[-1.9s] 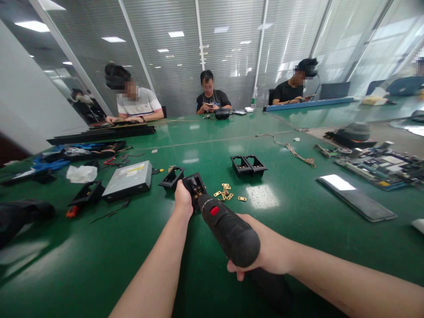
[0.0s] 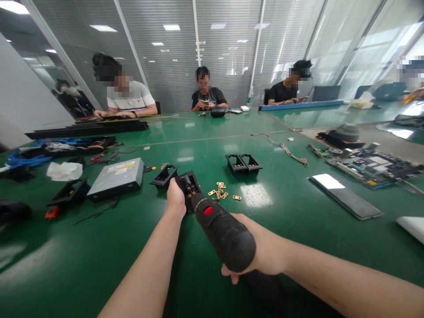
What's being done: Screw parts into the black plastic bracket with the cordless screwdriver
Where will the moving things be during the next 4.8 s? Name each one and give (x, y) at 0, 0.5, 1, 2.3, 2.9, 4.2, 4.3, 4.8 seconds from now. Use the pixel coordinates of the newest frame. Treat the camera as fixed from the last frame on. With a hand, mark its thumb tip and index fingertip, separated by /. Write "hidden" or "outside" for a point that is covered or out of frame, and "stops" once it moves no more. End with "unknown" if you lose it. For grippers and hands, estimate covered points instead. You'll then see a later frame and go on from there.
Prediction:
right hand: (228, 300)/(212, 239) (225, 293)/(211, 239) (228, 287)/(216, 250) (230, 303)/(217, 256) (229, 303)/(220, 262) (226, 300)/(226, 271) stops

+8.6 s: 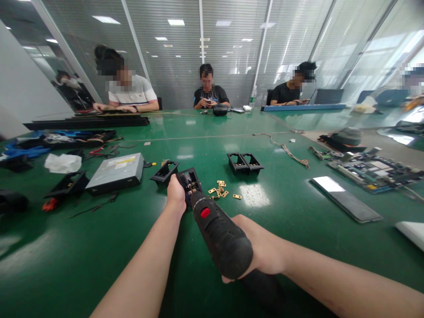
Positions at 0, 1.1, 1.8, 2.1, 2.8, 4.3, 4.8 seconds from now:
black cordless screwdriver: (223, 238) (222, 238) (228, 238) (227, 238) (224, 240) (234, 228) (231, 230)
left hand: (180, 175)/(187, 174) (180, 175)/(188, 174) (179, 173)/(192, 174) (179, 172)/(192, 174) (174, 166)/(192, 173) (179, 168)/(192, 176) (179, 168)/(192, 176)
right hand: (225, 297)/(224, 266) (226, 297)/(224, 264) (230, 297)/(227, 262) (232, 299)/(230, 265) (230, 297)/(226, 266) (227, 264)/(222, 240) (227, 268)/(221, 243)

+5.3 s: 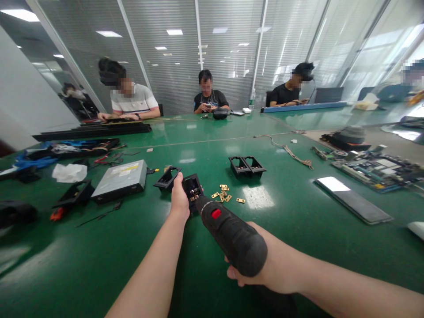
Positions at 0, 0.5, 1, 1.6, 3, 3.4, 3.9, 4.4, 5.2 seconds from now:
black cordless screwdriver: (235, 238) (235, 239) (239, 231) (236, 235) (230, 239) stops
right hand: (233, 291)/(229, 262) (235, 290)/(231, 262) (228, 279)/(226, 254) (229, 286)/(232, 263) (233, 290)/(228, 262) (231, 287)/(229, 262) (234, 290)/(227, 259) stops

